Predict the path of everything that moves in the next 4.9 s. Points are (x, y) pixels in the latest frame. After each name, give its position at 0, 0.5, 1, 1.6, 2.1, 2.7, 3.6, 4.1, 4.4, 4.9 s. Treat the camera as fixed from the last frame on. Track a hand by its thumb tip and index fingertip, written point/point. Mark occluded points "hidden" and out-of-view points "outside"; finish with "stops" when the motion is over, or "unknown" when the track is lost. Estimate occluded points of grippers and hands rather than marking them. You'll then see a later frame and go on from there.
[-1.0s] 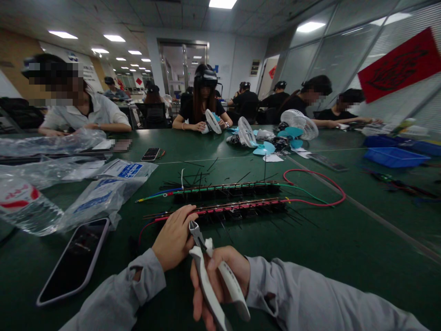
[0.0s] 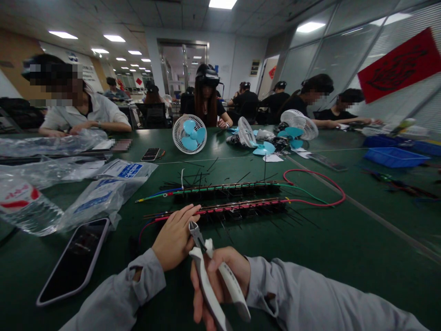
white-handled diagonal cutting pliers: (210, 268) (211, 269) (211, 269) (211, 268) (211, 268) (211, 268) (215, 259) (216, 256) (216, 257) (212, 260)
left hand: (193, 231)/(203, 217) (193, 232)/(202, 217) (192, 231)/(200, 210) (189, 228)/(195, 212) (190, 227)/(193, 211) (191, 226)/(191, 210) (185, 224)/(199, 207) (185, 225)/(205, 209) stops
right hand: (212, 262)/(192, 284) (211, 262)/(192, 284) (213, 263)/(193, 284) (213, 264)/(194, 284) (213, 263)/(196, 283) (213, 263)/(194, 283) (213, 251)/(196, 261) (214, 248)/(197, 251) (213, 249)/(197, 251) (212, 256)/(191, 263)

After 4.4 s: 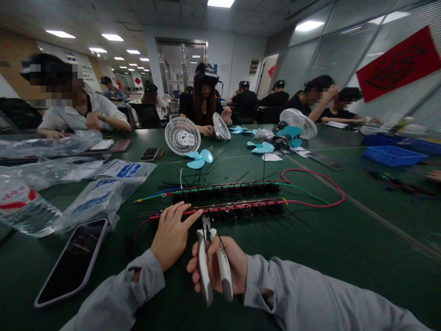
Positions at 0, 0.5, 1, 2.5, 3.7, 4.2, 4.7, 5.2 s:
white-handled diagonal cutting pliers: (212, 256) (208, 259) (206, 275) (205, 287) stops
left hand: (182, 224)/(201, 211) (182, 224)/(201, 211) (182, 224)/(200, 209) (182, 226)/(201, 216) (188, 228)/(205, 225) (190, 232)/(209, 230) (194, 232)/(208, 227) (196, 232)/(205, 232)
right hand: (210, 248)/(194, 251) (208, 255)/(188, 262) (208, 277)/(187, 293) (211, 295)/(185, 317) (207, 295)/(182, 313) (207, 296)/(184, 316) (208, 294)/(185, 315) (208, 296)/(185, 310)

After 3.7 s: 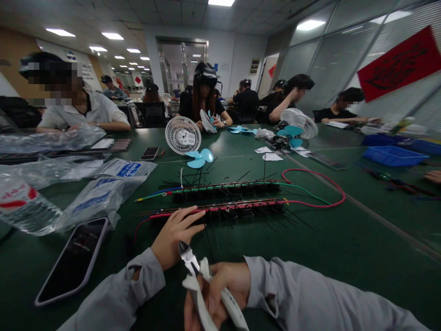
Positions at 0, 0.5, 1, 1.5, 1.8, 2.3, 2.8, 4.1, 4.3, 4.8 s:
white-handled diagonal cutting pliers: (207, 292) (207, 292) (207, 290) (207, 290) (207, 290) (207, 280) (209, 275) (203, 275) stops
left hand: (189, 230)/(206, 227) (192, 235)/(211, 232) (195, 234)/(209, 229) (198, 235)/(207, 234) (200, 237)/(206, 236) (195, 231)/(202, 230) (190, 231)/(200, 225) (192, 233)/(202, 230) stops
right hand: (209, 301)/(183, 319) (209, 302)/(185, 322) (210, 300)/(186, 323) (210, 302)/(187, 317) (212, 302)/(188, 321) (211, 295)/(173, 301) (212, 285)/(176, 295) (209, 284)/(182, 291) (208, 285)/(181, 286) (207, 283)/(188, 293)

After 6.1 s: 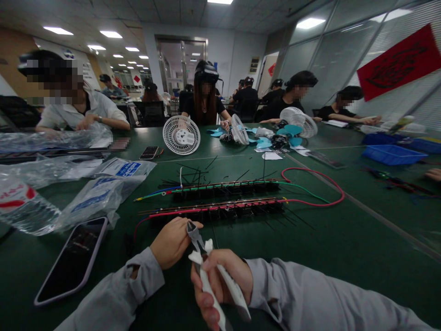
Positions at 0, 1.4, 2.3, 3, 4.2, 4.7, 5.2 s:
white-handled diagonal cutting pliers: (211, 268) (206, 276) (206, 273) (206, 273) (208, 269) (211, 265) (211, 265)
left hand: (192, 232)/(201, 226) (193, 232)/(203, 228) (193, 233)/(204, 228) (195, 232)/(205, 227) (193, 231)/(204, 225) (195, 228)/(201, 230) (196, 227)/(194, 234)
right hand: (207, 264)/(199, 283) (212, 275)/(168, 280) (209, 279)/(176, 289) (208, 277)/(180, 292) (210, 269)/(195, 285) (210, 263)/(200, 278) (208, 260)/(201, 276)

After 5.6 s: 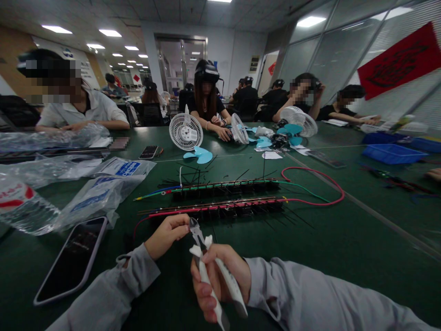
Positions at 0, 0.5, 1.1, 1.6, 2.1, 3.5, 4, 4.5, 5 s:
right hand: (206, 256)/(199, 274) (211, 260)/(175, 281) (209, 261)/(193, 277) (205, 255)/(200, 275) (209, 257)/(193, 275) (210, 268)/(178, 296) (211, 265)/(192, 284) (208, 258)/(200, 275) (207, 256)/(201, 275)

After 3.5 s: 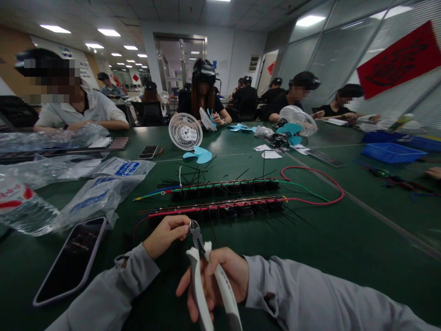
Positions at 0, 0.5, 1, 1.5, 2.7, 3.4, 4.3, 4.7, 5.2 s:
left hand: (191, 227)/(193, 230) (192, 226)/(194, 229) (192, 227)/(194, 228) (192, 227)/(193, 229) (189, 226)/(188, 230) (189, 226)/(184, 231) (192, 228)/(190, 233) stops
right hand: (210, 268)/(178, 296) (211, 265)/(192, 284) (207, 258)/(200, 276) (206, 256)/(201, 275) (209, 257)/(180, 289) (211, 266)/(192, 287) (214, 274)/(187, 288) (208, 258)/(197, 281) (206, 259)/(195, 281)

